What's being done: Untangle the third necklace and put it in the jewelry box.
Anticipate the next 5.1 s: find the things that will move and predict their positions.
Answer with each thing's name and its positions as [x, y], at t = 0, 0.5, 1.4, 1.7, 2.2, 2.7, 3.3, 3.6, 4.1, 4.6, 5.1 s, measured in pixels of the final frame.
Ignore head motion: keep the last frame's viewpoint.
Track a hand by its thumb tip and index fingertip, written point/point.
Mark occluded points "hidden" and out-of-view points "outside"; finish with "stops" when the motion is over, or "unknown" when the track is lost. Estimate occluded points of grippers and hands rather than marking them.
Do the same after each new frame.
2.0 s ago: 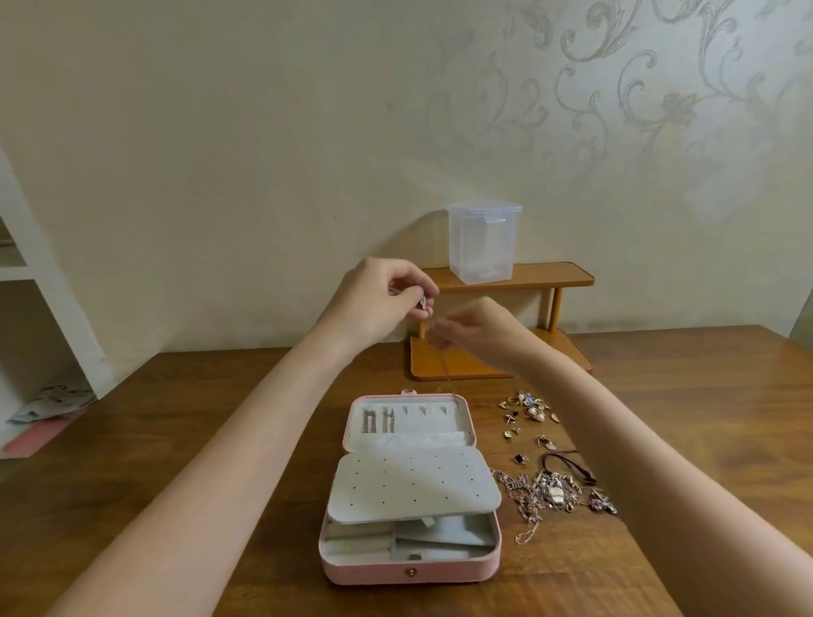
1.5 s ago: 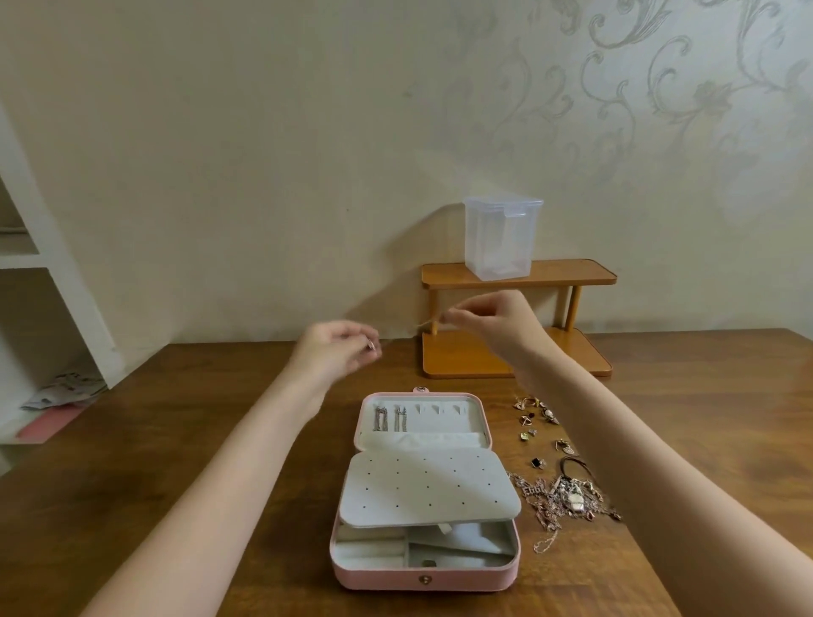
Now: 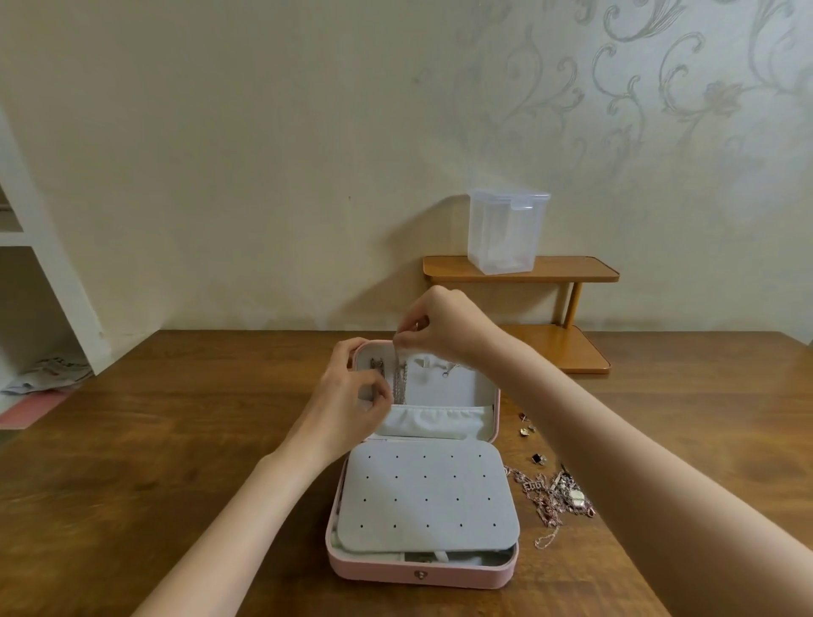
thin chain necklace: [399, 369] [397, 375] [398, 375] [398, 375] [400, 375] [403, 375] [399, 379] [401, 380] [409, 383] [395, 384] [408, 413]
left hand: [388, 394]/[389, 400] [386, 365]/[371, 369] [387, 365]/[372, 368] [384, 366]/[371, 368] [387, 364]/[372, 364] [391, 375]/[407, 361] [386, 365]/[389, 360] [387, 366]/[390, 359] [383, 365]/[394, 352] [386, 361]/[397, 353] [382, 357]/[403, 350]
right hand: [393, 334]/[393, 337] [395, 336]/[398, 339] [413, 332]/[424, 343] [427, 388]/[431, 372] [428, 396]/[435, 385] [408, 389]/[400, 380] [402, 335]/[419, 349] [419, 354]/[434, 368] [429, 367]/[427, 374] [403, 417]/[388, 418] [459, 381]/[436, 383]

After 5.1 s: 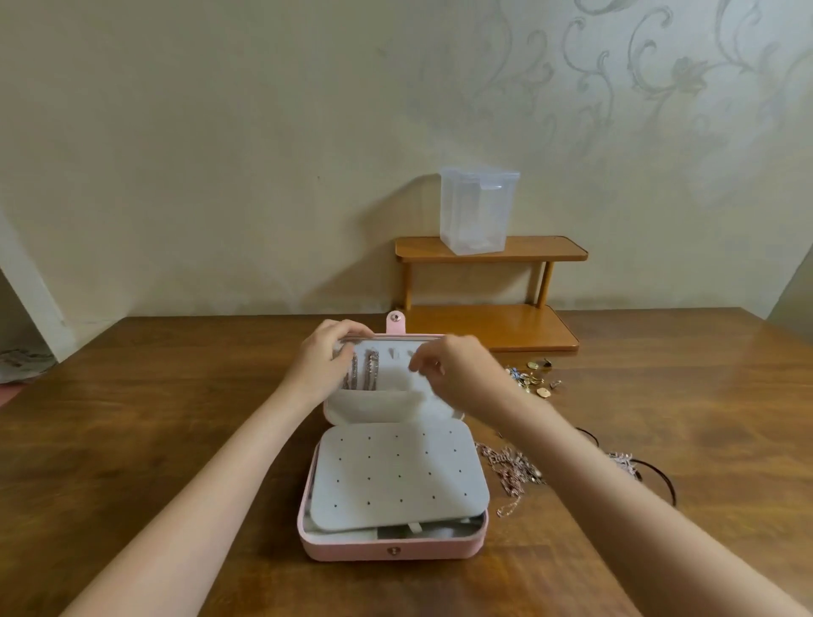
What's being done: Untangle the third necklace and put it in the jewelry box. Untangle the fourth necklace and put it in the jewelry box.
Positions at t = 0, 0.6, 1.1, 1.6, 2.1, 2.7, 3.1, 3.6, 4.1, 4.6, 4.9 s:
pink jewelry box: [395, 455] [397, 472] stops
silver pendant necklace: [498, 461] [506, 475] [549, 412] [557, 418] [562, 439] [545, 406] [548, 408] [502, 407] [506, 420] [520, 439] [519, 442]
rose gold chain necklace: hidden hidden [566, 425] [583, 431] [598, 514] [528, 314] [525, 310] [506, 393] [524, 403] [602, 413] [659, 447]
left hand: [351, 339]/[372, 331] [427, 358]/[440, 353] [534, 409]/[542, 391] [543, 394]/[549, 394] [574, 376]/[577, 387] [465, 231]/[478, 238] [444, 245]/[460, 246] [475, 348]/[482, 351] [486, 353]/[485, 355] [520, 382]/[530, 379] [509, 377]/[510, 371]
right hand: [426, 360]/[405, 363] [485, 443]/[487, 439] [538, 382]/[537, 390] [574, 404]/[561, 405] [562, 458]/[555, 467] [535, 331]/[508, 361] [537, 352]/[523, 354] [478, 363]/[473, 370] [488, 365]/[485, 367] [529, 356]/[528, 366] [575, 372]/[572, 381]

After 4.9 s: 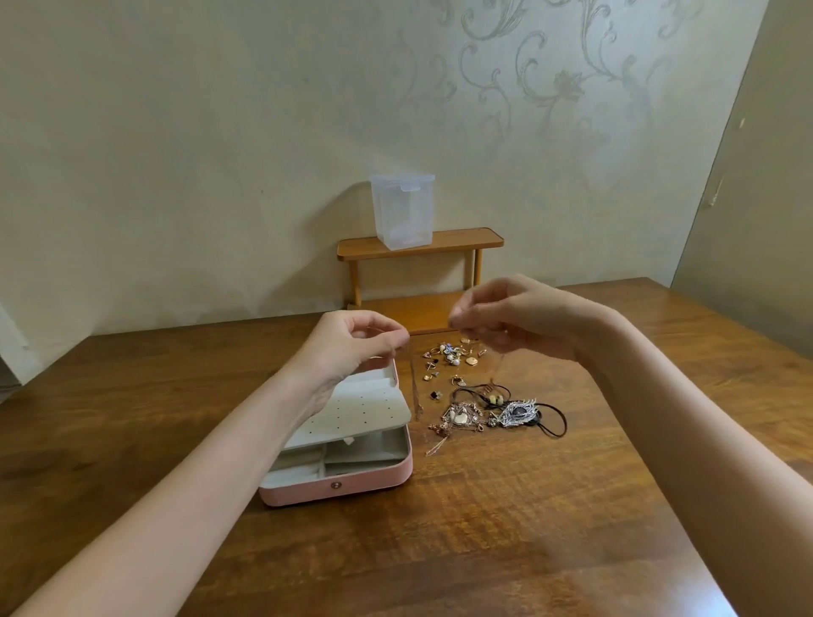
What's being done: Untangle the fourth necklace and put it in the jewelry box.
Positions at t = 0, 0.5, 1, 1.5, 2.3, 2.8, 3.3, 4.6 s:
silver pendant necklace: [414, 382] [383, 328] [384, 353] [382, 354] [377, 362] [384, 372] [378, 357] [370, 357]
rose gold chain necklace: [490, 363] [464, 456] [443, 451] stops
left hand: [409, 336]/[410, 332] [380, 291]/[391, 280] [381, 307]/[386, 292] [382, 314]/[384, 309] [378, 320]/[374, 323] [385, 337]/[383, 332] [370, 322]/[370, 317] [365, 318]/[365, 323]
right hand: [453, 325]/[451, 332] [474, 434]/[469, 438] [394, 304]/[388, 307] [384, 312]/[383, 318] [381, 327]/[375, 331] [376, 336]/[382, 342] [372, 319]/[370, 306] [378, 316]/[370, 291]

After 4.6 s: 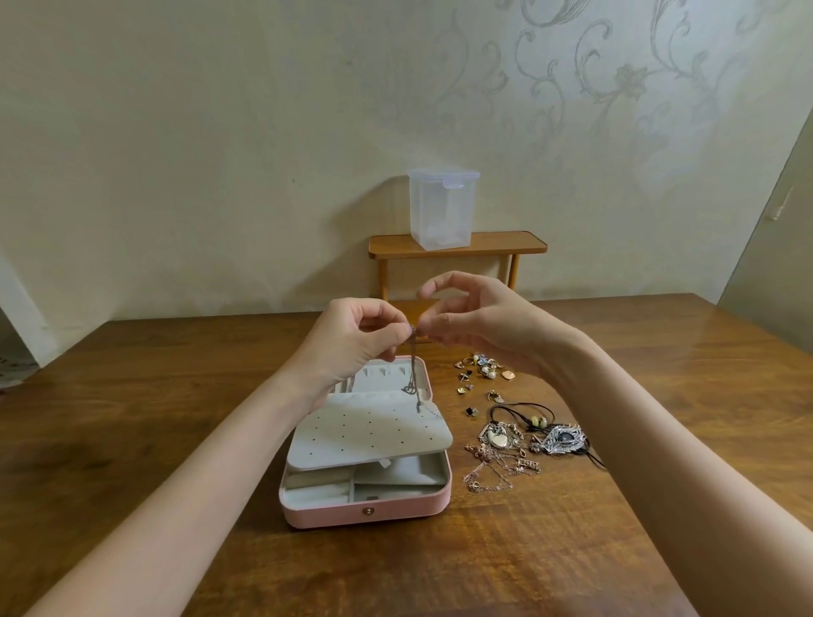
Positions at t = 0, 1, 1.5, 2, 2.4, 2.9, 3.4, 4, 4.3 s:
silver pendant necklace: [414, 373] [423, 375] [426, 384] [417, 366] [417, 389] [421, 379] [425, 384] [415, 380] [425, 378]
left hand: [410, 328]/[412, 334] [419, 329]/[412, 334] [428, 342]/[410, 345] [422, 323]/[416, 326] [425, 349]/[419, 346] [428, 341]/[414, 345] [426, 359]/[411, 360] [424, 346]/[413, 347] [419, 336]/[417, 313]
right hand: [426, 327]/[417, 298] [416, 339]/[424, 327] [412, 340]/[422, 318] [412, 327]/[414, 314] [413, 345]/[419, 315] [416, 340]/[425, 337] [416, 352]/[428, 334] [416, 345]/[423, 342] [417, 339]/[414, 337]

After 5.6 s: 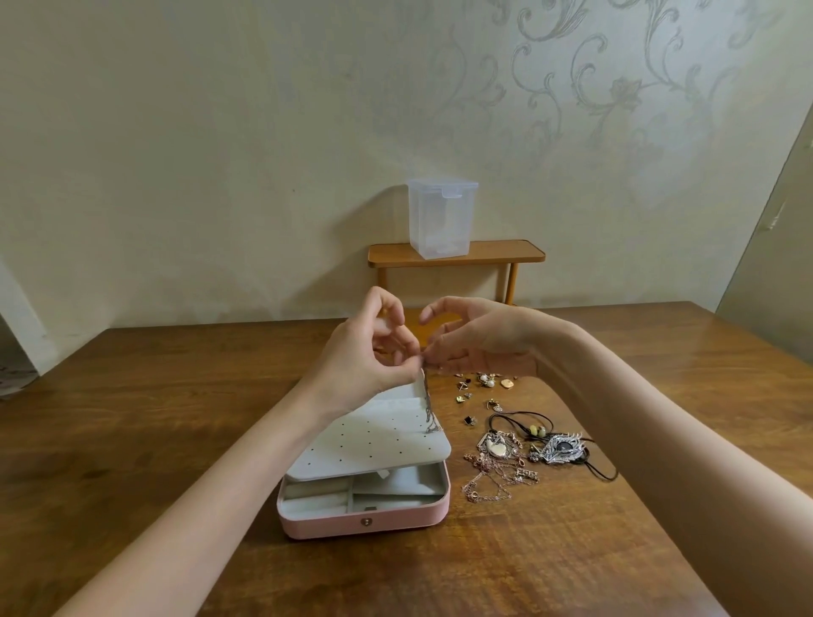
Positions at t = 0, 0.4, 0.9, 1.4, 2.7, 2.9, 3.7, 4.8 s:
left hand: [421, 361]/[402, 326] [429, 373]/[419, 337] [423, 371]/[408, 332] [427, 359]/[423, 350] [426, 365]/[421, 368] [424, 359]/[428, 363] [425, 349]/[422, 354] [425, 361]/[413, 336]
right hand: [424, 358]/[413, 326] [418, 367]/[417, 333] [428, 363]/[430, 337] [417, 360]/[425, 334] [422, 358]/[416, 330] [423, 339]/[424, 316] [421, 351]/[410, 316] [418, 350]/[421, 327]

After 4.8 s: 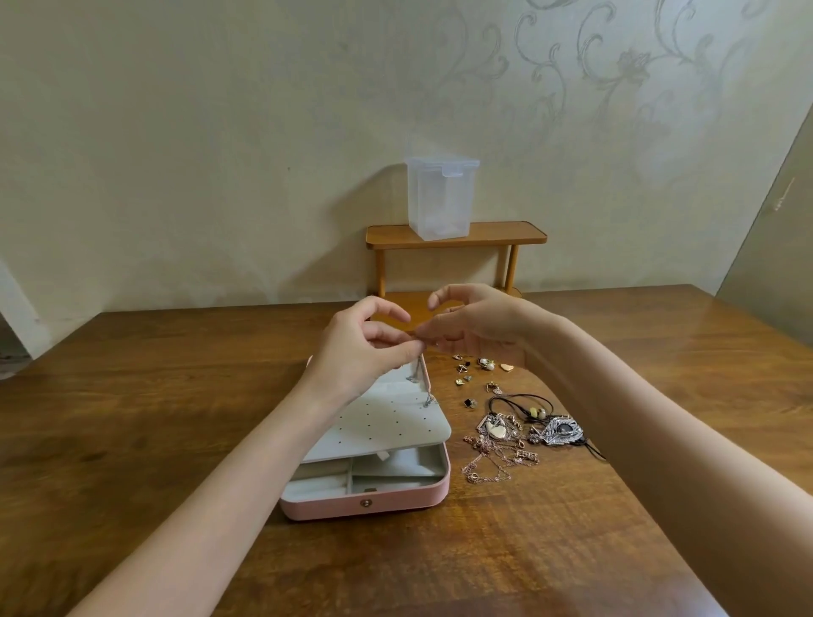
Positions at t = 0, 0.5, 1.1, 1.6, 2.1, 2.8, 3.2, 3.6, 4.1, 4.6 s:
silver pendant necklace: [426, 375] [423, 373] [418, 375] [417, 378] [422, 387] [402, 369] [414, 377] stops
left hand: [425, 342]/[413, 317] [418, 339]/[423, 326] [408, 324]/[402, 310] [418, 339]/[419, 336] [409, 339]/[412, 338] [403, 329]/[403, 332] [406, 345]/[403, 345] [407, 344]/[404, 347] [414, 350]/[413, 357] [407, 342]/[409, 337]
right hand: [418, 331]/[421, 308] [424, 329]/[430, 313] [408, 326]/[408, 330] [414, 339]/[417, 350] [406, 339]/[418, 346] [407, 330]/[404, 337] [404, 334]/[404, 339] [406, 347]/[415, 349] [412, 352]/[424, 355] [403, 341]/[416, 351]

